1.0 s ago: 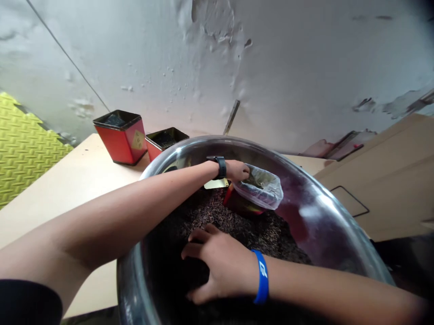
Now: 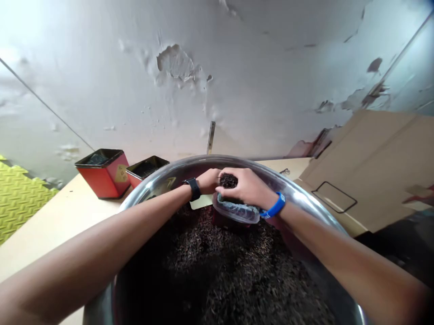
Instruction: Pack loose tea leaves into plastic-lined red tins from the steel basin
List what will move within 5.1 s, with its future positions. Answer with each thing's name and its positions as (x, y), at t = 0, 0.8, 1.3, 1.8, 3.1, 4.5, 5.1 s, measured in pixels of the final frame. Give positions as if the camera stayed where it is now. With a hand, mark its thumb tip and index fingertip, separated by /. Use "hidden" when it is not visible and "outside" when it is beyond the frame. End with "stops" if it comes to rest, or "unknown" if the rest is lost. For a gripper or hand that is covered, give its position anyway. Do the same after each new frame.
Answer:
handful of dark tea leaves: hidden hidden hidden hidden (202, 302) (228, 185) (229, 187)
right hand: (219, 191)/(218, 185) (226, 192)/(227, 185) (228, 181)/(228, 174) (225, 177)/(229, 173) outside/(190, 293) (223, 194)/(220, 184) (224, 191)/(223, 190)

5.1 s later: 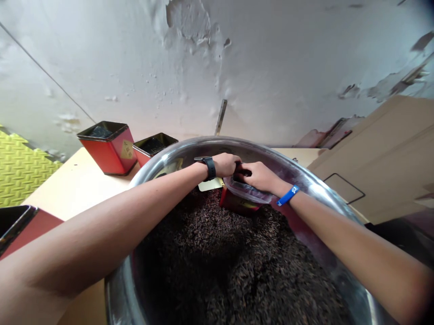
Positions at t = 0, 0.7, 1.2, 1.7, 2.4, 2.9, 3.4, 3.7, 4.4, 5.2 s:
handful of dark tea leaves: hidden hidden hidden (195, 267) (243, 171) (243, 172) (243, 173) hidden hidden hidden
handful of dark tea leaves: hidden hidden hidden hidden hidden hidden hidden hidden (190, 279) (244, 166)
right hand: (238, 176)/(235, 175) (213, 225)/(202, 215) (199, 272)/(190, 223) (194, 289)/(188, 256) (232, 179)/(232, 175) (238, 177)/(235, 171) (239, 173)/(236, 172) (220, 202)/(216, 201) (179, 300)/(189, 273) (235, 171)/(234, 169)

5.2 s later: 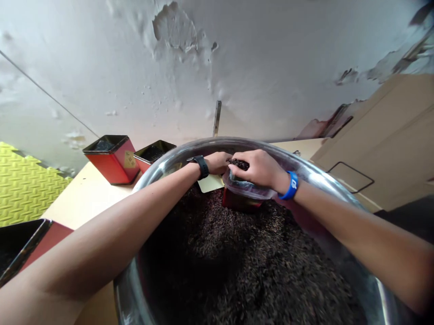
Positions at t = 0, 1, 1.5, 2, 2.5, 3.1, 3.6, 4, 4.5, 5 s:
handful of dark tea leaves: hidden hidden hidden hidden hidden (271, 246) (272, 223) (263, 169) (246, 165) (243, 163)
right hand: (231, 169)/(231, 168) (233, 175)/(232, 177) (240, 165)/(239, 163) (243, 165)/(235, 161) stops

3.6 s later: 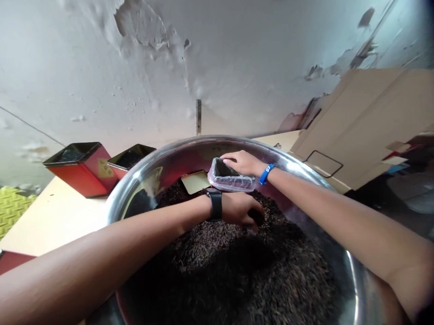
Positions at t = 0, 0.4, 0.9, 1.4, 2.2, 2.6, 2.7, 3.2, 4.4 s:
handful of dark tea leaves: (256, 216) (242, 165) (228, 162) (224, 160) hidden hidden hidden hidden hidden
left hand: (259, 232)/(265, 220) (249, 174)/(253, 165) (229, 166)/(234, 157) (225, 164)/(234, 159) (225, 164)/(234, 161) (223, 164)/(227, 165) (224, 164)/(230, 164) stops

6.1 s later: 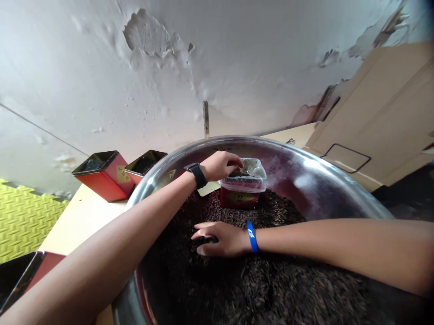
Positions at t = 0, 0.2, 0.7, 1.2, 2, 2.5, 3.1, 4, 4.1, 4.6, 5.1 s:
handful of dark tea leaves: hidden hidden hidden hidden hidden hidden (215, 220) (210, 232) (209, 236) (206, 249) (209, 261)
left hand: (237, 168)/(244, 169) (238, 167)/(244, 169) (237, 168)/(244, 169) (237, 167)/(242, 169) (237, 168)/(242, 170) (237, 168)/(242, 170) (237, 168)/(242, 169) (238, 167)/(242, 169) (238, 167)/(243, 169) (238, 167)/(243, 169) (235, 163)/(239, 162)
right hand: (199, 254)/(192, 239) (194, 265)/(188, 247) (200, 231)/(191, 216) (218, 225)/(206, 213) (211, 221)/(205, 221) (208, 224)/(207, 226) (203, 229)/(207, 230) (199, 244)/(205, 238) (199, 250)/(204, 240) (200, 271)/(203, 249) (206, 293)/(205, 261)

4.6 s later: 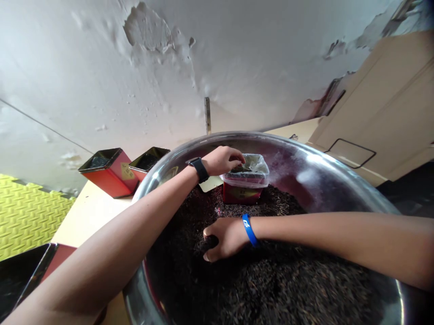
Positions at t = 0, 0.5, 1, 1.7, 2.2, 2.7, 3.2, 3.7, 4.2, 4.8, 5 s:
handful of dark tea leaves: (210, 242) (213, 254) (216, 269) (238, 156) (238, 160) (238, 160) (237, 162) (235, 166) hidden hidden hidden
left hand: (241, 163)/(246, 164) (238, 158)/(242, 157) (235, 156)/(235, 147) (229, 160)/(228, 161) (230, 159)/(233, 158) stops
right hand: (205, 263)/(207, 242) (211, 283)/(209, 254) (212, 298)/(220, 282) (229, 159)/(232, 162) (232, 163)/(233, 159) (233, 163)/(232, 158) (232, 164)/(232, 162) (235, 161)/(232, 161) (237, 157)/(232, 158) stops

